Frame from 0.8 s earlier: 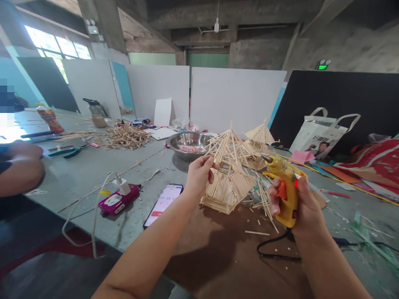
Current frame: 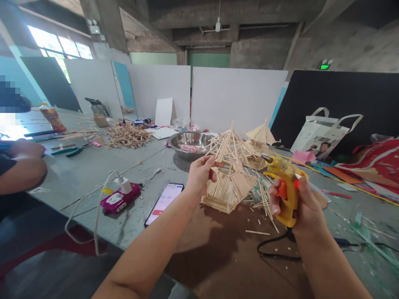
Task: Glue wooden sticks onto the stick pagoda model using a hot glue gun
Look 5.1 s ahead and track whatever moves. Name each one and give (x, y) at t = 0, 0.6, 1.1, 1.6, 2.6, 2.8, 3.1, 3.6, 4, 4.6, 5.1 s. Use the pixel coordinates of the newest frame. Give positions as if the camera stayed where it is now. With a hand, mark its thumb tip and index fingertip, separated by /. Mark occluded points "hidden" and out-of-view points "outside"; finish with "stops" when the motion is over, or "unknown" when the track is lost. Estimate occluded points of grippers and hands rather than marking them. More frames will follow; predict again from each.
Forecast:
yellow hot glue gun: (286, 184) (288, 183) (352, 168) (335, 186) (321, 201) (317, 198) (320, 209) stops
short wooden stick: (219, 153) (229, 164) (254, 205) (249, 218) (248, 217) (248, 218) (249, 217) (252, 224) stops
long wooden stick: hidden hidden hidden hidden hidden hidden hidden hidden (295, 171) (271, 194) (227, 168)
left hand: (216, 156)/(216, 160) (226, 177)/(224, 174) (248, 210)/(246, 210) (244, 221)/(249, 223) (240, 219)/(244, 218) (241, 221)/(244, 222) (240, 222)/(243, 224) (242, 224)/(246, 226) (248, 227)/(254, 222) (239, 210)/(239, 211) (227, 182)/(229, 179)
right hand: (302, 178)/(278, 186) (305, 178)/(280, 186) (372, 169)/(333, 168) unknown

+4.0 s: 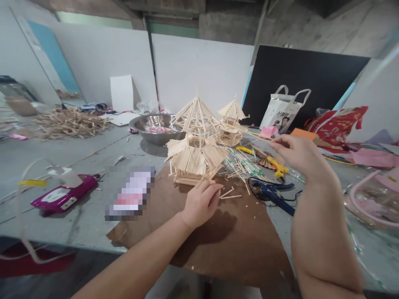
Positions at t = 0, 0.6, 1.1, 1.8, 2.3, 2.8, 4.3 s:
long wooden stick: (257, 138) (234, 158) (192, 141) (190, 139) (189, 133) (187, 136) (184, 144)
left hand: (218, 195)/(223, 190) (206, 180)/(208, 182) (192, 155)/(196, 153) (191, 150)/(196, 147) (192, 149)/(197, 151) (190, 146)/(194, 146) (187, 140)/(190, 144)
right hand: (272, 146)/(272, 149) (260, 152)/(259, 139) (254, 159)/(249, 149) (251, 162)/(247, 152) (216, 152)/(215, 154) (193, 139)/(191, 143) (202, 156)/(204, 157)

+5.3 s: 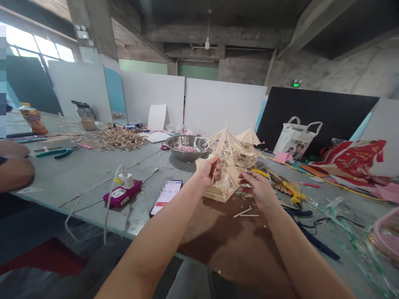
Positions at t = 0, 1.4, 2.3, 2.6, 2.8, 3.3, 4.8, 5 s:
long wooden stick: (219, 158) (251, 186) (254, 192) (253, 193) (249, 193) (246, 195) (271, 199) (267, 194)
blue cutting pliers: (294, 218) (294, 218) (294, 218) (286, 206) (285, 206) hidden (286, 194) (287, 192)
left hand: (219, 157)/(220, 162) (243, 194)/(239, 203) (246, 199)/(241, 207) (244, 199)/(241, 207) (243, 199)/(239, 206) (240, 199)/(237, 205) (262, 209)/(259, 217) (260, 205)/(257, 212)
right hand: (243, 173)/(242, 176) (288, 218)/(289, 208) (304, 199)/(307, 204) (285, 208)/(292, 214) (286, 220)/(291, 220) unknown

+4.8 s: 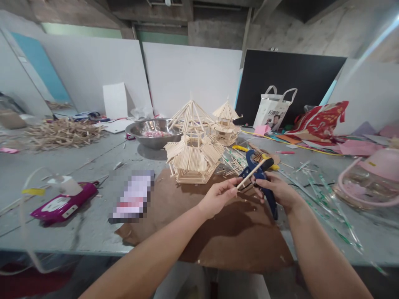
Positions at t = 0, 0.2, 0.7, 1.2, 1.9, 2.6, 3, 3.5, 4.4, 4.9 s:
long wooden stick: (247, 178) (243, 173) (255, 198) (246, 183) (219, 159) (229, 162) (235, 168) (240, 172) stops
blue cutting pliers: (259, 173) (260, 171) (263, 166) (292, 162) (254, 168) (239, 179) (238, 180) (236, 184) stops
left hand: (238, 191)/(236, 199) (236, 186)/(234, 194) (241, 200)/(243, 198) (233, 190)/(233, 195) (217, 173)/(217, 182) (220, 177)/(220, 186) (223, 180)/(225, 188) (225, 185)/(229, 190) (226, 185)/(228, 187) (228, 186)/(225, 196)
right hand: (256, 181)/(254, 182) (257, 182)/(256, 181) (262, 179)/(260, 177) (293, 166)/(291, 170) (252, 175)/(243, 176) (238, 187)/(238, 176) (237, 190)/(235, 178) (236, 194)/(233, 183) (236, 195)/(236, 189) (236, 195)/(234, 183)

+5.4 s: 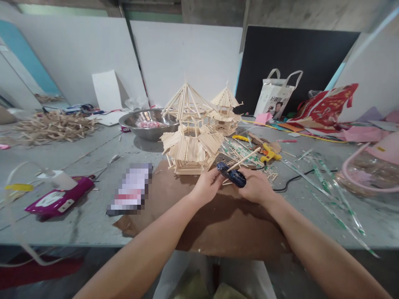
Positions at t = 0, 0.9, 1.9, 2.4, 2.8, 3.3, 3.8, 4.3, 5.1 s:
blue cutting pliers: (234, 175) (234, 176) (240, 173) (241, 172) (241, 171) (243, 170) (239, 172) stops
smartphone: (131, 189) (131, 189) (127, 189) (136, 182) (131, 177) (127, 179) stops
left hand: (226, 174)/(225, 183) (228, 177)/(228, 186) (156, 179)/(150, 169) (145, 176)/(139, 163) (146, 171)/(136, 164) (222, 183)/(219, 171) (228, 173)/(232, 176) (231, 175)/(231, 185) (232, 175)/(232, 183)
right hand: (235, 185)/(236, 179) (236, 186)/(235, 179) (238, 178)/(241, 173) (238, 177)/(240, 173) (238, 178)/(240, 172) (238, 177)/(239, 171) (237, 181)/(235, 173) stops

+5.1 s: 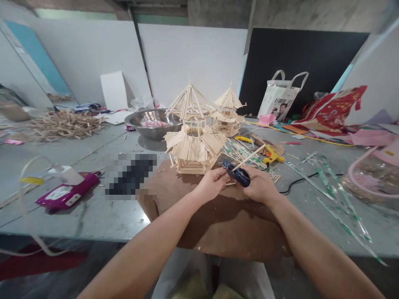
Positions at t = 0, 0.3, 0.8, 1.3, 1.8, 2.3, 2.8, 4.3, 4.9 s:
long wooden stick: (244, 162) (244, 162) (244, 163) (242, 163) (230, 176) (229, 178) (231, 183) (242, 168) (191, 134)
blue cutting pliers: (239, 174) (239, 175) (238, 173) (254, 168) (260, 170) stops
left hand: (234, 175)/(233, 183) (234, 176)/(229, 184) (234, 175)/(233, 182) (229, 174)/(227, 183) (227, 178)/(224, 183) (224, 181)/(222, 184) (230, 187)/(225, 194) (235, 181)/(233, 189) (195, 128)/(198, 135)
right hand: (239, 183)/(236, 174) (239, 184)/(239, 178) (239, 181)/(237, 171) (247, 172)/(256, 164) (233, 175)/(232, 171) (232, 178)/(234, 180) (235, 186)/(234, 190) (247, 164)/(246, 161) (241, 173)/(238, 172)

